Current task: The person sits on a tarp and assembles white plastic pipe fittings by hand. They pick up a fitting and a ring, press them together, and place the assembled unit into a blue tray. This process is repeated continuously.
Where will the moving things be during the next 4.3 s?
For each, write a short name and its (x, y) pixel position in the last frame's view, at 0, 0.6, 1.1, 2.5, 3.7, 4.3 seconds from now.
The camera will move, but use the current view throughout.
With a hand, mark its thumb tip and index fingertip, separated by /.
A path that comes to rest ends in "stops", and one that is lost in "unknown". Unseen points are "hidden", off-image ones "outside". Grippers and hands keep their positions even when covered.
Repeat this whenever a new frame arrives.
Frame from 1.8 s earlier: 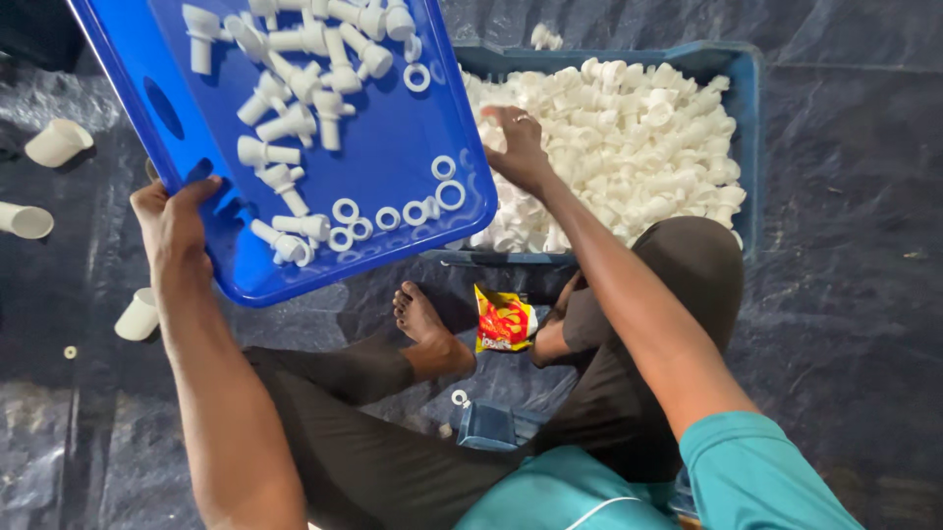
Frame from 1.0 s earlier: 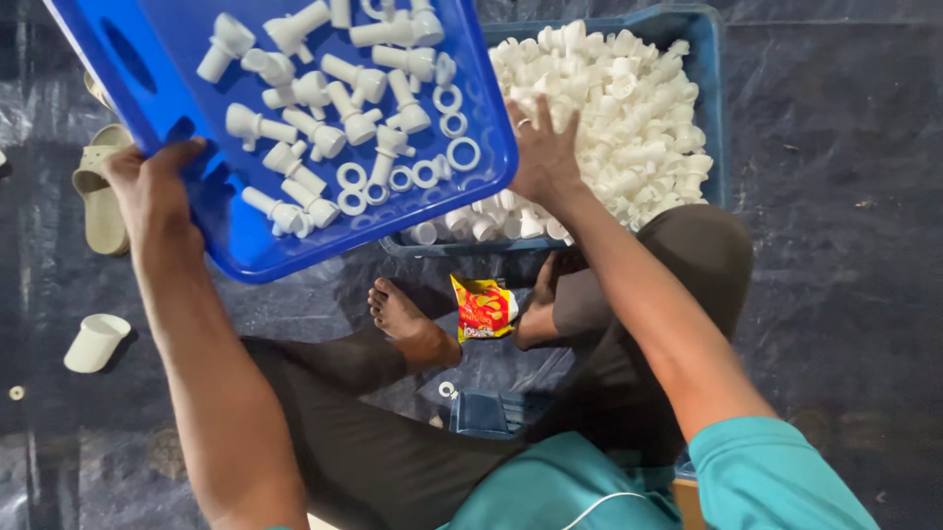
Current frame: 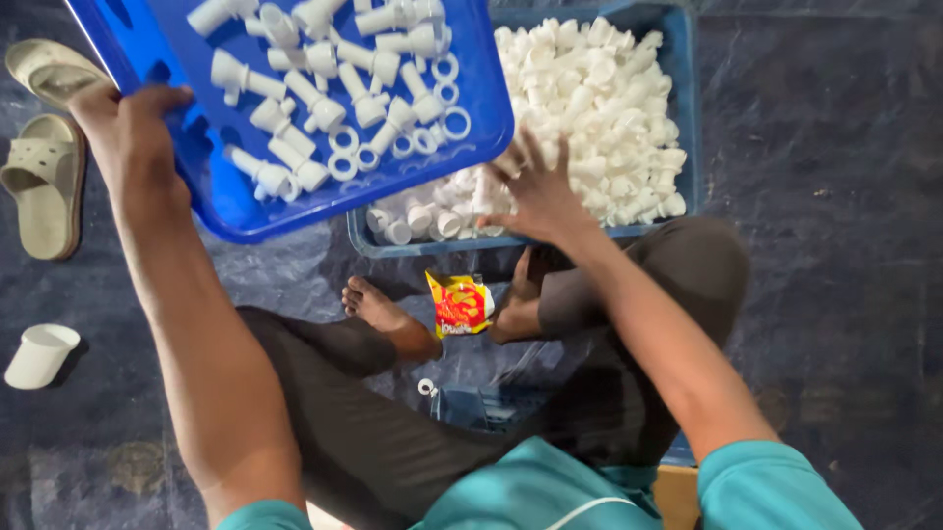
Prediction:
blue plastic tray: (287, 44) (364, 84) (351, 88) (359, 91) stops
white plastic pipe fitting: (246, 77) (246, 77) (246, 77) hidden (295, 76) (316, 109)
white plastic ring: hidden hidden hidden (437, 84) (397, 135) (378, 110)
left hand: (175, 95)/(153, 75) (263, 166)/(264, 159) (248, 105)/(205, 54) (365, 116)/(362, 99) (312, 96)/(295, 41) (328, 118)/(325, 84)
right hand: (484, 223)/(491, 150) (549, 80)/(574, 34) (441, 109)/(435, 64) (428, 96)/(427, 77) (395, 146)/(396, 134) (380, 133)/(355, 65)

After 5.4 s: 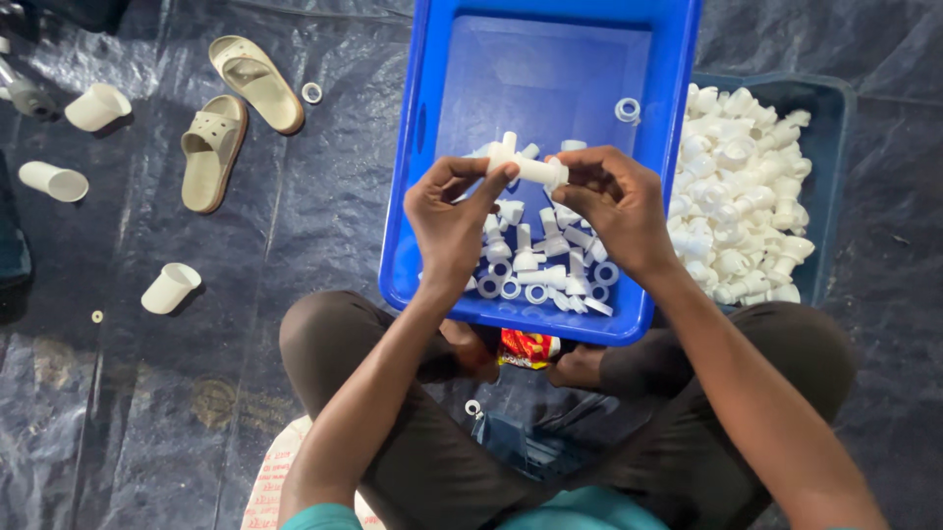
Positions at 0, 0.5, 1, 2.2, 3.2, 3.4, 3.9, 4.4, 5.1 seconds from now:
white plastic pipe fitting: (523, 166) (550, 170) (539, 177) (536, 179) (535, 182) (536, 170) (536, 177) (531, 172) (533, 180)
white plastic ring: (557, 174) (589, 166) (573, 176) (569, 178) (570, 186) (569, 177) stops
left hand: (509, 172)/(496, 169) (540, 195)/(518, 191) (527, 201)/(506, 195) (507, 180)/(510, 161) (518, 200)/(528, 166) (508, 188)/(516, 151) (491, 173)/(503, 153) (515, 193)/(508, 161) (522, 190)/(522, 158)
right hand: (556, 193)/(562, 161) (590, 163)/(581, 149) (576, 186)/(569, 167) (569, 191)/(570, 161) (569, 185)/(573, 193) (572, 177)/(570, 197) (555, 190)/(553, 178) (574, 149)/(559, 176) (575, 156)/(565, 192)

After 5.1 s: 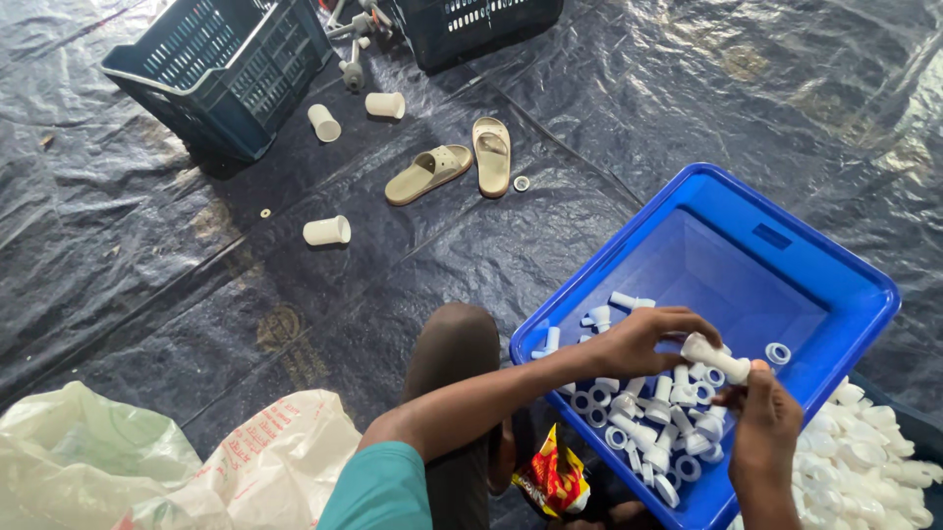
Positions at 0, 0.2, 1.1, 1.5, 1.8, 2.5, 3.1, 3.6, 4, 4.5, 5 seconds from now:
blue plastic tray: (704, 346) (704, 346) (704, 346) (704, 346) (704, 346) (704, 346) (715, 363) (662, 325) (547, 294) (577, 315) (624, 330)
white plastic pipe fitting: (715, 358) (717, 356) (741, 382) (742, 374) (730, 371) (737, 383) (692, 354) hidden hidden hidden hidden
white plastic ring: (741, 371) (740, 368) (772, 396) (770, 391) (761, 391) (765, 399) hidden hidden hidden hidden hidden
red and yellow snack packet: (553, 474) (553, 474) (553, 474) (553, 474) (553, 474) (553, 474) (553, 474) (553, 474) (553, 474) (634, 523) (609, 529)
left hand: (711, 356)/(721, 335) (694, 335)/(707, 318) (725, 377)/(737, 340) (722, 366)/(727, 346) (717, 373)/(729, 356) (720, 387)/(739, 370) (640, 307)/(629, 266) (563, 298)/(555, 276) (448, 285)/(447, 266) (442, 349)/(438, 326) (452, 381)/(452, 378)
right hand: (757, 364)/(728, 387) (755, 367)/(729, 373) (786, 388)/(760, 408) (779, 386)/(760, 405) (767, 389)/(766, 406) (777, 389)/(755, 411) outside outside outside outside/(621, 522) outside

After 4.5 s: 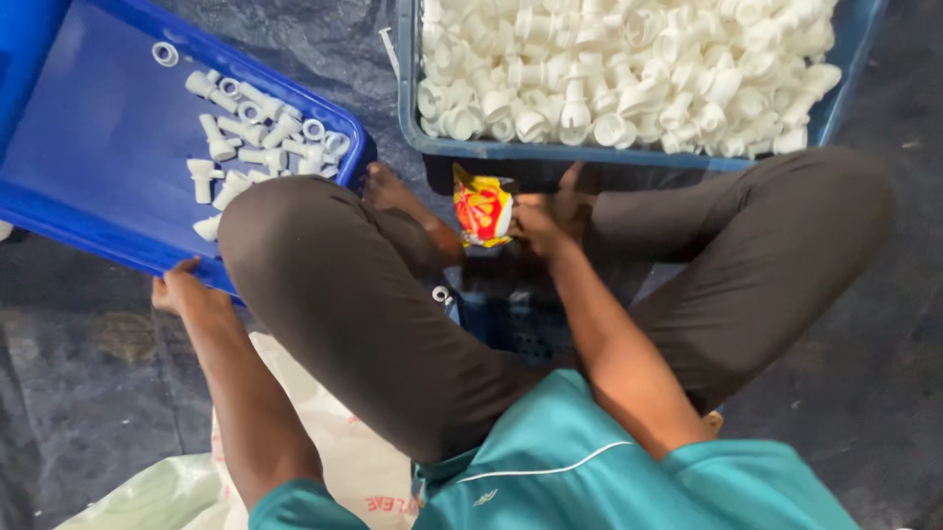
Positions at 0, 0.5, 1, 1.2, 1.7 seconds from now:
red and yellow snack packet: (483, 208) (492, 213) (479, 210) (474, 210) (427, 211)
left hand: (196, 247)/(165, 232) (245, 255)/(248, 247) (252, 269)/(252, 265) (239, 278)/(229, 273) (159, 287)/(127, 281)
right hand: (500, 199)/(491, 198) (494, 213)/(495, 205) (484, 208)/(486, 201) (492, 196)/(496, 189) (494, 254)/(492, 232)

